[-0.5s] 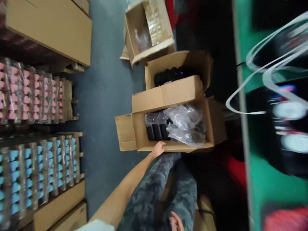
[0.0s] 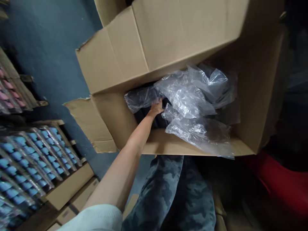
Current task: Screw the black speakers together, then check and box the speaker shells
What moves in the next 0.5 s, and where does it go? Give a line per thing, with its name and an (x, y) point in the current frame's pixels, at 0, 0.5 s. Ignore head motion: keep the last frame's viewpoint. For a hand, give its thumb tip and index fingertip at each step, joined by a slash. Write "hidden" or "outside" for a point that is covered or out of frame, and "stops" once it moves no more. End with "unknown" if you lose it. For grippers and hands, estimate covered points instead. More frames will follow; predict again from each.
left hand: (166, 106)/(165, 99) (158, 119)/(156, 115)

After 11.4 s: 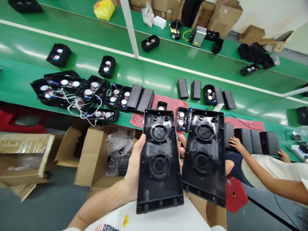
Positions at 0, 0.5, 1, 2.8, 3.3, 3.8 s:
black speaker shell cover: (160, 159) (158, 155) (166, 134) hidden hidden hidden
black speaker shell cover pair: hidden hidden hidden (108, 170) (121, 171) (111, 172)
left hand: (148, 133)/(178, 140) (151, 131)/(177, 135) (166, 132)/(162, 122) (128, 163)/(129, 165) (126, 169)/(125, 172) (120, 169)/(121, 171)

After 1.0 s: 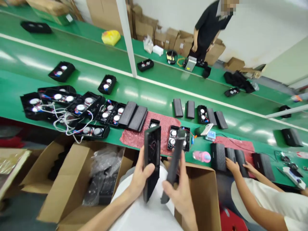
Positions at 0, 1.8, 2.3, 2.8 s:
black speaker shell cover pair: hidden (86, 198) (102, 198) (90, 200)
left hand: (150, 162)/(150, 146) (112, 189)/(113, 190) (110, 194)/(108, 198) (102, 196)/(102, 198)

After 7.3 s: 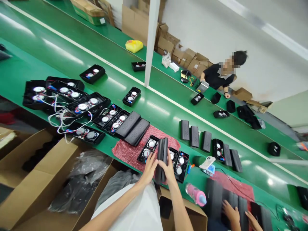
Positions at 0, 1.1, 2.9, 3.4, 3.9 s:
black speaker shell cover: hidden hidden hidden (104, 168) (66, 204)
clear plastic bag: (89, 168) (89, 168) (110, 151) (102, 158) (92, 167)
left hand: (156, 161)/(155, 152) (84, 188)/(83, 188) (98, 167)/(103, 165) (107, 169)/(101, 169) (72, 205)/(66, 206)
right hand: (168, 148)/(170, 145) (93, 193)/(94, 193) (108, 171)/(110, 163) unknown

